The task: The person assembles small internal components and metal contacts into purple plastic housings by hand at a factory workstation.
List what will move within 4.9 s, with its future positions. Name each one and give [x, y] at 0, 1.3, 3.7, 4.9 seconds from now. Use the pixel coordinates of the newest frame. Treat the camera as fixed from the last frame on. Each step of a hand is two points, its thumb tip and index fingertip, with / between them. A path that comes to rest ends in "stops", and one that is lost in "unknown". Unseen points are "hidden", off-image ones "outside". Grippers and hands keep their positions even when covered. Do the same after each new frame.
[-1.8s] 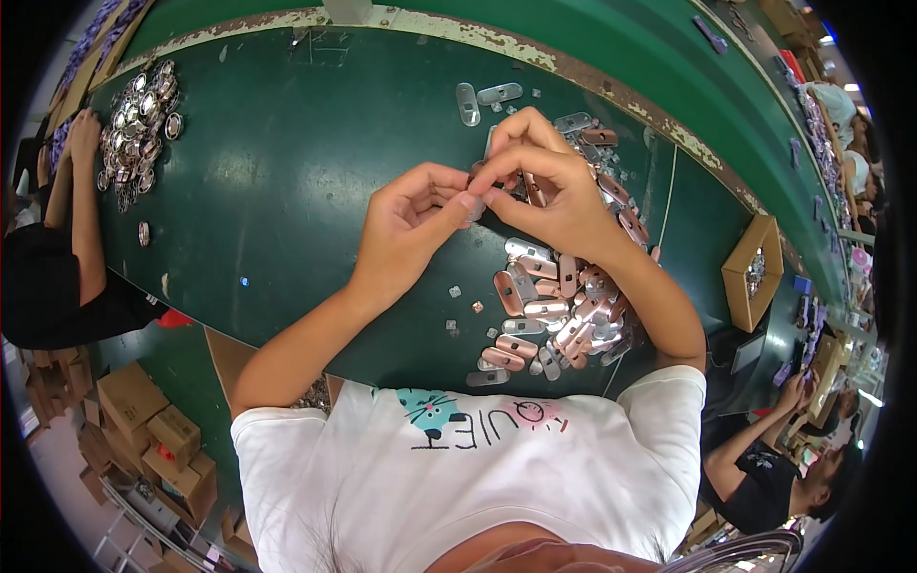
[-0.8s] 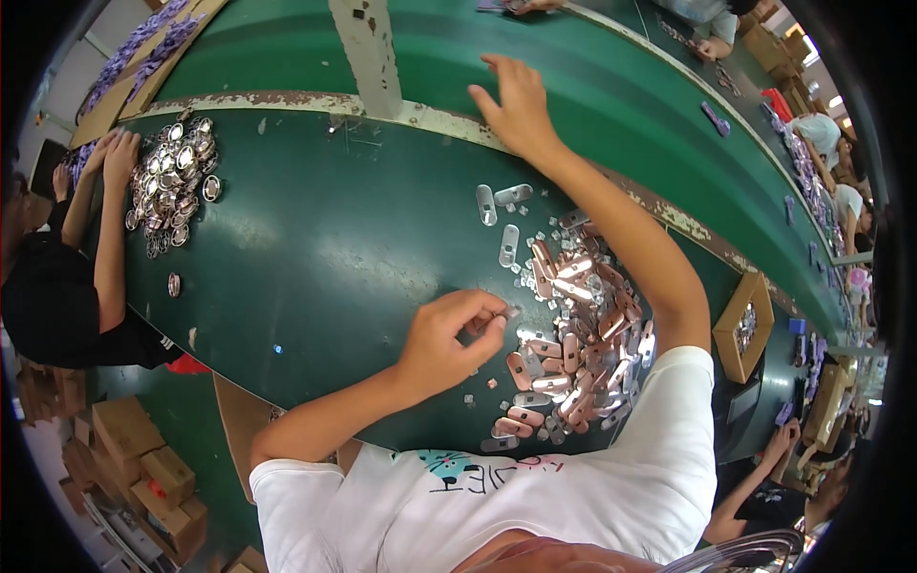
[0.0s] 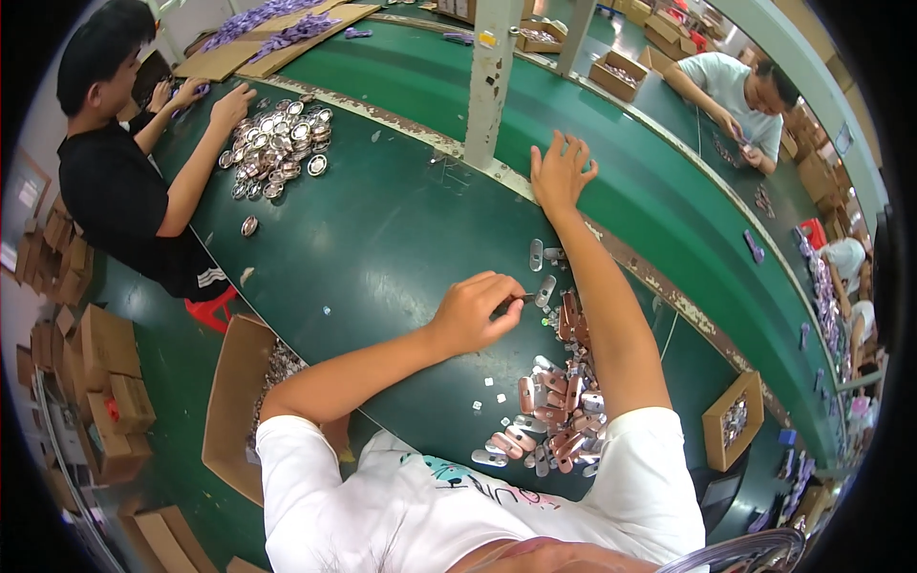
right hand: [535, 150]/[558, 132] [547, 148]/[552, 151] [545, 156]/[559, 150] [547, 150]/[566, 144]

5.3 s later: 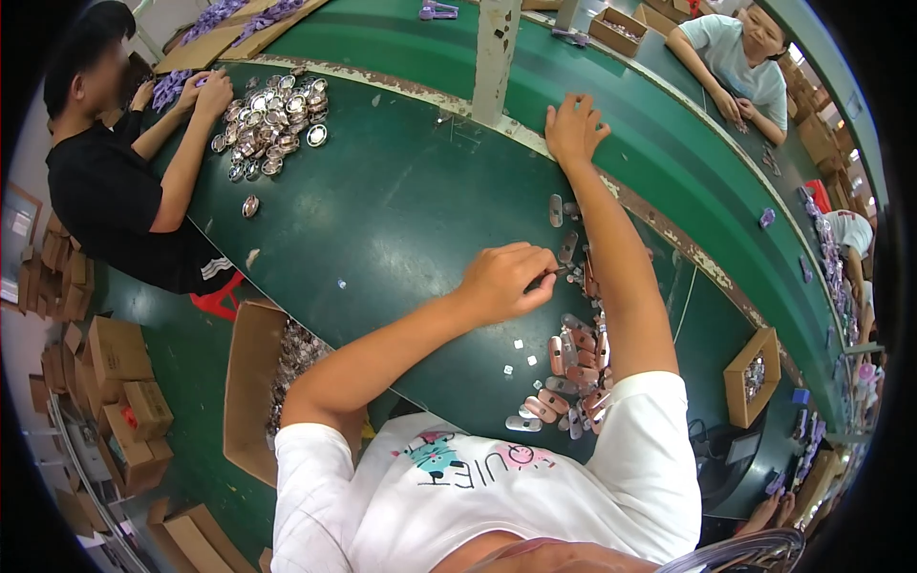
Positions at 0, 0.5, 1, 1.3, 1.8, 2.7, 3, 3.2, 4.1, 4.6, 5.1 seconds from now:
rose-gold oval cover plate: [552, 271] [527, 270] [469, 236] [473, 247] [476, 244] [528, 248] [545, 272] [547, 287] hidden hidden hidden
purple plastic fan housing: [437, 11] [437, 11] [437, 11] [437, 11] [438, 14] [562, 100] [607, 228] [597, 251] [578, 255] [577, 259] [579, 262]
left hand: [549, 278]/[548, 273] [520, 276]/[521, 267] [468, 241]/[470, 233] [477, 248]/[476, 242] [483, 251]/[481, 237] [529, 244]/[532, 246] [540, 264]/[545, 265] [543, 270]/[552, 279] [546, 279]/[552, 276] stops
right hand: [556, 110]/[574, 97] [490, 54]/[505, 30] [454, 44]/[479, 19] [453, 47]/[477, 19] [463, 40]/[478, 14] [585, 103]/[580, 99] [586, 213]/[591, 181] [563, 244]/[572, 216] [559, 259]/[559, 221] [556, 260]/[553, 237] [561, 257]/[556, 241]

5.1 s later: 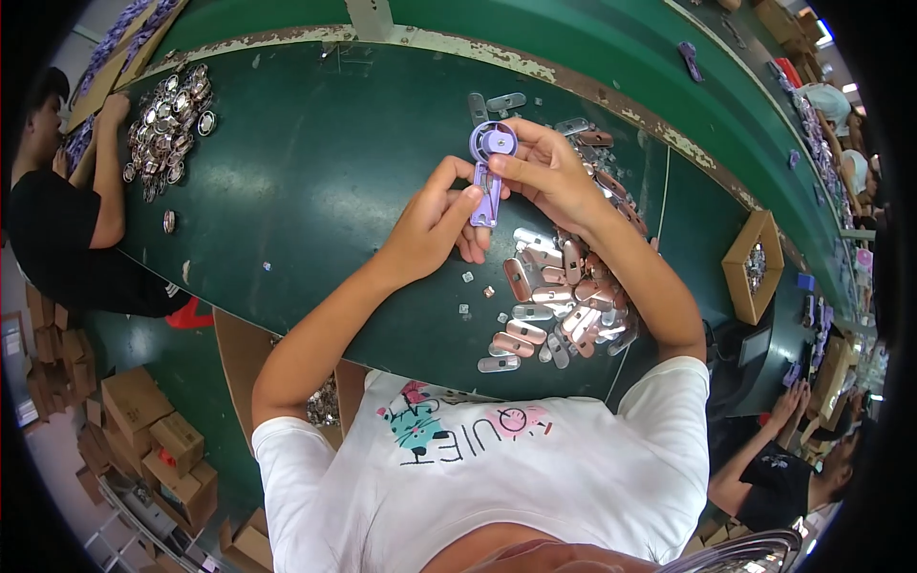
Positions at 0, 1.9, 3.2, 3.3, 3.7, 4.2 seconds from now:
purple plastic fan housing: [489, 172] [683, 63] stops
rose-gold oval cover plate: hidden hidden [426, 158] [427, 159] [469, 156] [481, 164]
small square button: hidden hidden [517, 135] [500, 138] [492, 145] [494, 157]
left hand: [477, 191]/[482, 192] [439, 166]/[446, 139] [423, 158]/[422, 137] [421, 167]/[412, 151] [462, 158]/[460, 140] [475, 171]/[477, 165]
right hand: [488, 163]/[479, 144] [517, 131]/[507, 117] [522, 131]/[513, 121] [509, 144]/[505, 130] [505, 158]/[504, 139] [500, 166]/[499, 147]

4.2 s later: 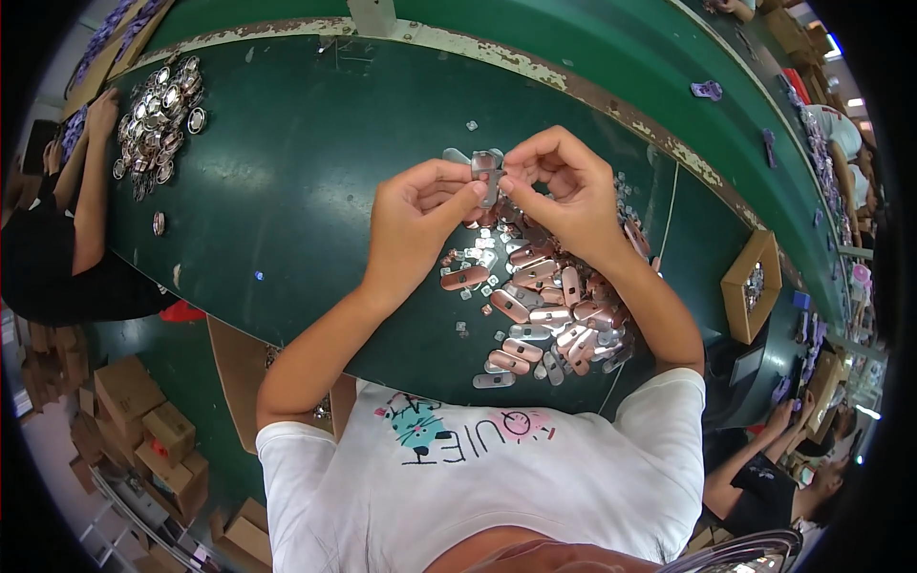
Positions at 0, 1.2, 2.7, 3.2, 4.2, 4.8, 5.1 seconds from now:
rose-gold oval cover plate: [486, 178] [479, 182] [445, 167] [491, 205] [493, 210] hidden hidden
purple plastic fan housing: hidden hidden hidden [560, 108] [514, 190] stops
left hand: [478, 185]/[481, 177] [474, 170]/[477, 176] [460, 169]/[464, 171] [484, 197]/[491, 200] [491, 197]/[505, 211] [494, 203]/[491, 205] [491, 202]/[488, 206]
right hand: [506, 183]/[506, 162] [699, 95]/[714, 108] outside [567, 88]/[563, 38] [512, 184]/[511, 137] [513, 182]/[511, 135] [509, 184]/[503, 159]

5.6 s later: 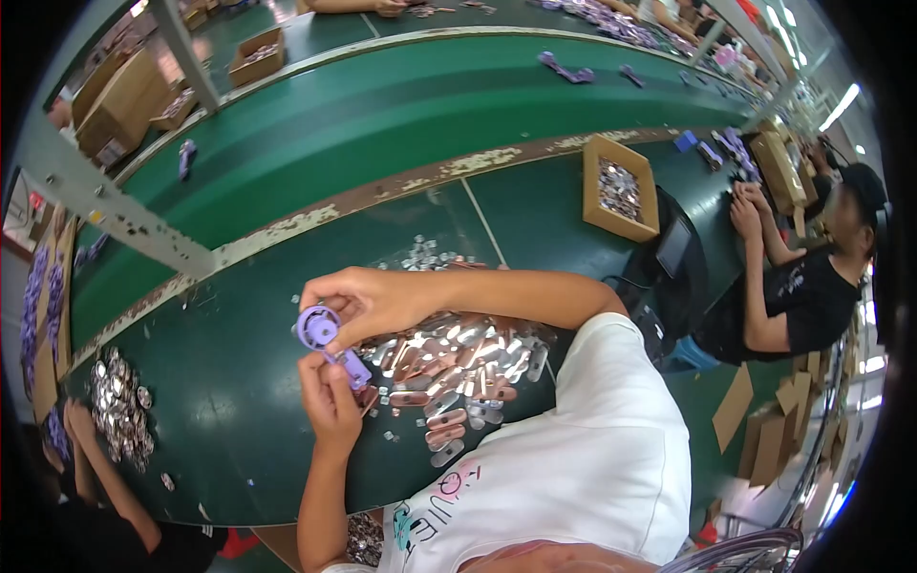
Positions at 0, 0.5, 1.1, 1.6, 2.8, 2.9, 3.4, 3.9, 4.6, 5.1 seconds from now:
purple plastic fan housing: [334, 347] [329, 326] [346, 313] [410, 83] [439, 74] stops
rose-gold oval cover plate: hidden hidden hidden hidden [279, 321] [279, 325] [304, 337] [303, 323] [306, 329] [307, 333]
small square button: hidden hidden hidden hidden [308, 297] [299, 322] [301, 332] [299, 323] [301, 329] [301, 331]
left hand: [332, 364]/[331, 351] [352, 371]/[355, 373] [380, 360]/[369, 337] [376, 356]/[355, 339] [279, 333]/[263, 303] [277, 339]/[267, 305] [292, 335]/[301, 318] [304, 335]/[308, 321] stops
right hand: [333, 349]/[309, 324] [323, 328]/[310, 306] [335, 313]/[318, 278] [395, 77]/[412, 65] [308, 295]/[305, 294] [309, 314]/[299, 313] [313, 329]/[303, 322] [310, 321]/[301, 313] [316, 323]/[304, 321] [314, 326]/[304, 320]

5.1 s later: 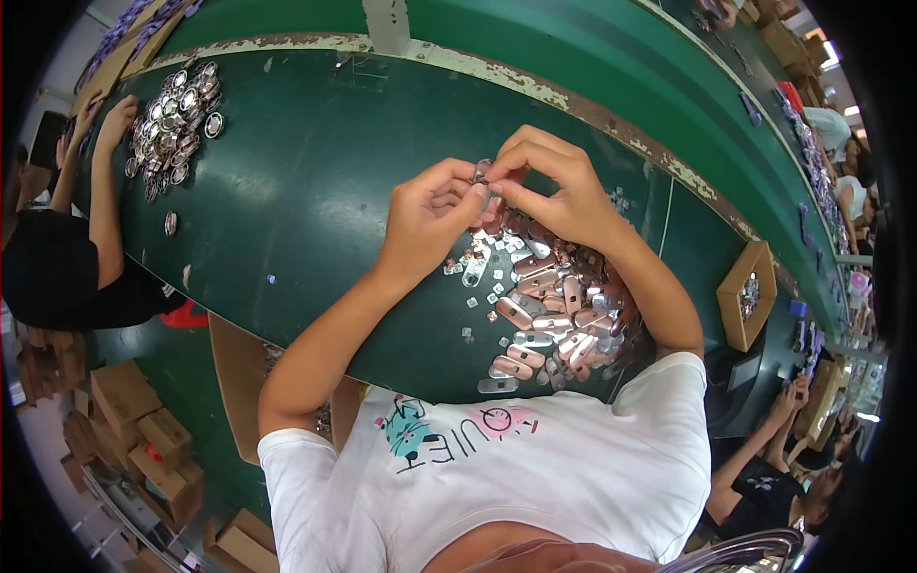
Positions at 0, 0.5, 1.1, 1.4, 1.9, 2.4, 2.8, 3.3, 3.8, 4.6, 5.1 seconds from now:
purple plastic fan housing: hidden hidden hidden hidden outside [509, 41] [517, 193] [512, 185] stops
left hand: [482, 186]/[487, 180] [490, 192]/[497, 185] [485, 187]/[494, 182] [480, 187]/[486, 188] [500, 201]/[501, 205] [483, 188]/[492, 195] [490, 197]/[511, 204] [494, 198]/[508, 203] [498, 204]/[510, 212] [500, 209]/[509, 213] [496, 207]/[497, 201]
right hand: [502, 185]/[498, 171] [506, 194]/[507, 183] [523, 170]/[518, 162] [524, 84]/[523, 48] outside [506, 25]/[511, 14] [515, 187]/[527, 137] [508, 180]/[520, 135] [506, 191]/[515, 142] [507, 189]/[516, 147] [509, 189]/[508, 168]

